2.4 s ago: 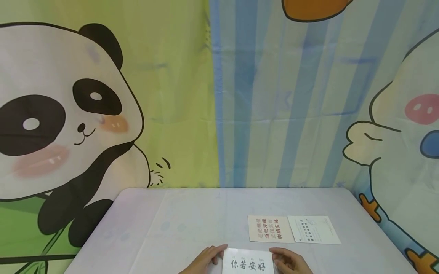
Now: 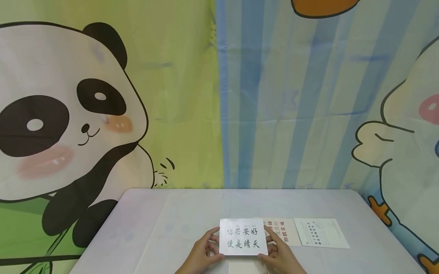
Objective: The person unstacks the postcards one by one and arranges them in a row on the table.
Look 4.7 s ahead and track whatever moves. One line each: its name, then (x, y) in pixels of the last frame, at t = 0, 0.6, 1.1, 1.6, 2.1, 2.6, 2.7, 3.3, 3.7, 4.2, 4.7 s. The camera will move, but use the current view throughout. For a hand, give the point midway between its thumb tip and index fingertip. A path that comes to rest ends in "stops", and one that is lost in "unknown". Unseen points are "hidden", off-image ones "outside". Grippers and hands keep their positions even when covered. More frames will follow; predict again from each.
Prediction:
white postcard with large black calligraphy: (243, 237) (237, 231) (233, 229) stops
left hand: (221, 243) (216, 239) (212, 238) (211, 238) (211, 240) (211, 241) (210, 242) (210, 242) (213, 243) (220, 254) (221, 264)
right hand: (260, 244) (256, 241) (252, 242) (252, 243) (252, 244) (253, 244) (253, 244) (252, 244) (251, 244) (253, 251) (262, 262)

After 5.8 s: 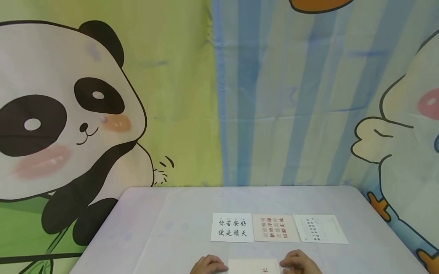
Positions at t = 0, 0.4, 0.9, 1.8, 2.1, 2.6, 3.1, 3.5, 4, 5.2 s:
pale pink postcard with thin red lettering: (254, 272) (255, 272) (254, 271) (249, 264) (244, 261) (238, 256) (230, 249) (223, 245) (217, 239) (203, 230)
left hand: outside outside outside (221, 267) (217, 263) (213, 259) (206, 255) (200, 251) (194, 246) (180, 240)

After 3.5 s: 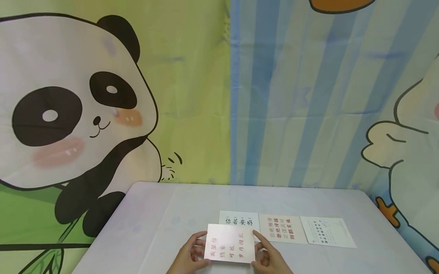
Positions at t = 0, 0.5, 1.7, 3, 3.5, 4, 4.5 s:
pale pink postcard with thin red lettering: (230, 244) (224, 237) (210, 227) (197, 222) stops
left hand: (207, 248) (201, 243) (187, 236) (175, 232) stops
right hand: (250, 249) (244, 245) (228, 239) (215, 234) stops

